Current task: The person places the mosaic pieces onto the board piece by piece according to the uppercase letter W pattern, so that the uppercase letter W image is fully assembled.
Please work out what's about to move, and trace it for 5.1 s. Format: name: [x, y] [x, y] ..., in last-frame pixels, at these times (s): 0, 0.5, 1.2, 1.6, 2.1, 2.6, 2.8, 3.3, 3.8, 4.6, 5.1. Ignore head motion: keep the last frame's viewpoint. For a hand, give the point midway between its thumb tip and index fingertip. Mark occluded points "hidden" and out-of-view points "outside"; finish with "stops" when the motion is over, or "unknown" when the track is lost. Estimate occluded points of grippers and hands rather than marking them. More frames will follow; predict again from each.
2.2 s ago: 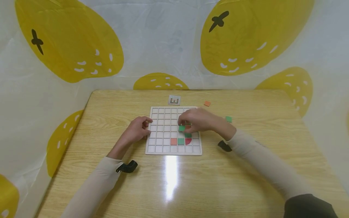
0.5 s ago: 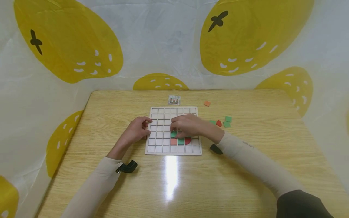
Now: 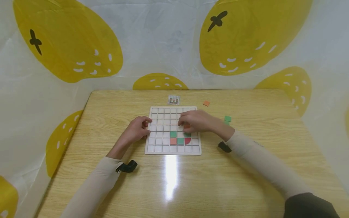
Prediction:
orange square tile: [206, 104] [206, 104] [206, 103] [206, 103] [206, 103] [207, 103] [206, 103] [207, 104] [207, 105] [204, 107] [198, 109]
right hand: [185, 129] [197, 120] [208, 110] [210, 106] [210, 104] [210, 104] [211, 104] [211, 104] [212, 105] [207, 107] [201, 110]

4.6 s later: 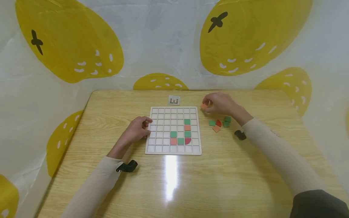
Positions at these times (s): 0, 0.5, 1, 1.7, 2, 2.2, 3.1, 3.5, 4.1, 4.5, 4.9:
orange square tile: [204, 107] [198, 109] [192, 112] [184, 118] [180, 121] [179, 122] [173, 127] stops
right hand: [207, 107] [201, 110] [195, 114] [187, 119] [183, 122] [181, 124] [177, 128] [178, 128] [188, 126] [197, 125] [206, 125]

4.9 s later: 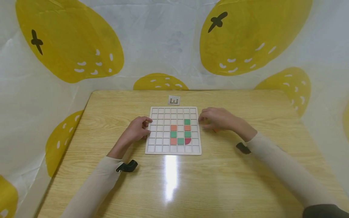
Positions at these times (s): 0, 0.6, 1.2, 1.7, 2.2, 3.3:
right hand: [205, 125] [217, 129] [221, 131] stops

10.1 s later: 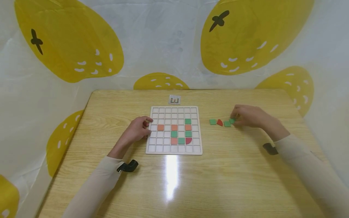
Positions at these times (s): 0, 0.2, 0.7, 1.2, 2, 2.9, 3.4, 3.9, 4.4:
green square tile: [232, 121] [231, 121] [233, 121] [233, 122] [232, 118] [215, 117] [204, 118] [194, 121] [183, 127]
right hand: [238, 123] [236, 122] [238, 123] [238, 123] [238, 120] [221, 118] [208, 119] [197, 123] [187, 129]

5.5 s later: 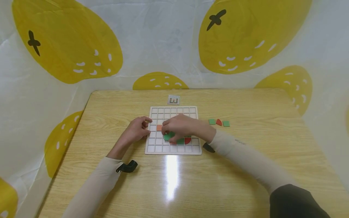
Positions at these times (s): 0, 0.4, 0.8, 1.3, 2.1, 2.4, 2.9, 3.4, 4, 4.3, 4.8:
right hand: [171, 139] [168, 141] [169, 142] [169, 142] [179, 136] [189, 132] [205, 125] [218, 122] [224, 124] stops

